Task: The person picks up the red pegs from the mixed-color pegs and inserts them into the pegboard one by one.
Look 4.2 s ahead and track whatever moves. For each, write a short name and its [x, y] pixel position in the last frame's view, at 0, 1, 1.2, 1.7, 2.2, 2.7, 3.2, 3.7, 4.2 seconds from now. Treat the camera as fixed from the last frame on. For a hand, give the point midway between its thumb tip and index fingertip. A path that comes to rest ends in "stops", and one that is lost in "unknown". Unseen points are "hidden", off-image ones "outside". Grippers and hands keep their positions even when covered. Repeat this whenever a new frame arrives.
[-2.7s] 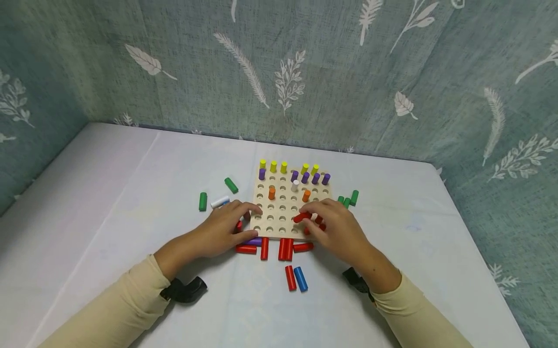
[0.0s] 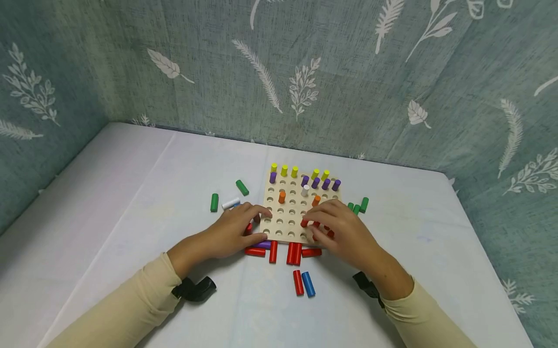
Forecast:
right hand: [299, 225] [300, 240] [301, 244] [299, 251] [300, 255] [299, 257] [297, 260] [299, 260] [298, 255]

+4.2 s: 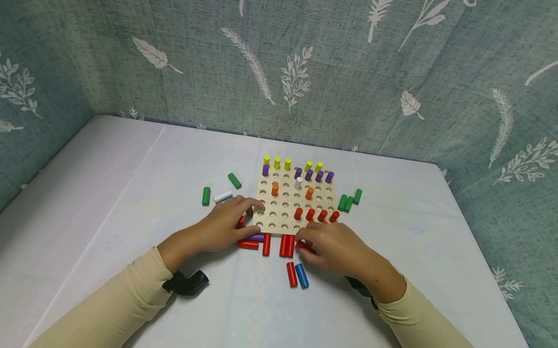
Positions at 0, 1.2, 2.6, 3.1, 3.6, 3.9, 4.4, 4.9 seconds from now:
red peg: [303, 246] [303, 230] [304, 228] [302, 228] [302, 228] [300, 227] stops
right hand: [291, 248] [291, 234] [292, 231] [292, 231] [292, 232] [292, 229] stops

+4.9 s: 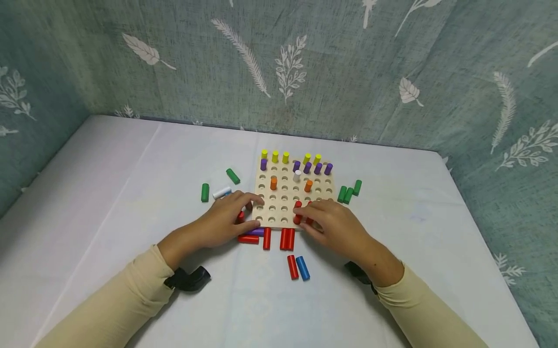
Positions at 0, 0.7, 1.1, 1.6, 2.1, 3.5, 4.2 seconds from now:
left hand: [256, 214] [255, 214] [255, 214] [255, 214] [255, 214] [235, 220] [242, 216]
right hand: [291, 221] [306, 204] [313, 207] [316, 213] stops

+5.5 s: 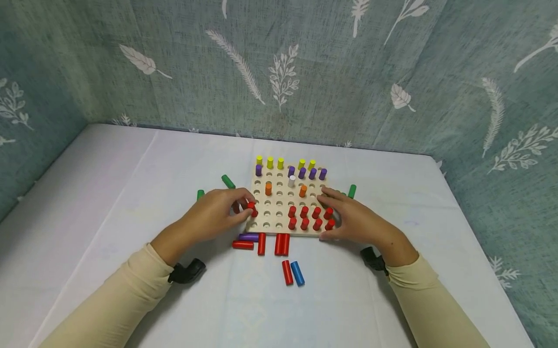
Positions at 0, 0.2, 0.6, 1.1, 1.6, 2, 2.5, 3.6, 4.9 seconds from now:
left hand: [246, 211] [247, 210] [247, 212] [249, 212] [250, 212] [258, 215] [270, 235] [278, 272] [278, 278]

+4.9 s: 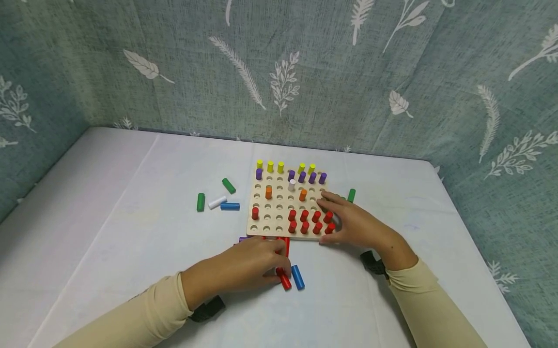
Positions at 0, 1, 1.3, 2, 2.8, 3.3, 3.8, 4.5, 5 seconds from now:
red peg: [283, 278] [286, 269] [285, 263] [277, 237] [276, 211] [275, 207] [275, 209] stops
left hand: [279, 281] [279, 271] [279, 265] [272, 239] [272, 212] [270, 209] [270, 211] stops

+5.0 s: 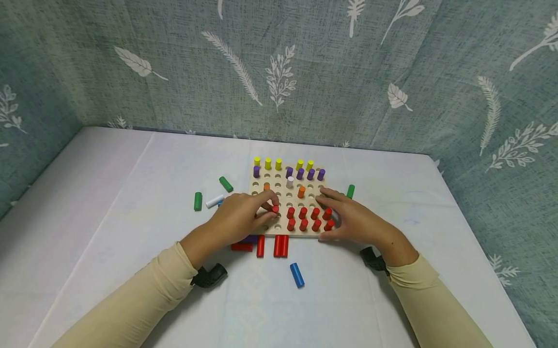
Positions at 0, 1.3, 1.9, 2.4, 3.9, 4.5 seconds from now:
left hand: [271, 212] [272, 214] [272, 214] [272, 215] [275, 226] [274, 236]

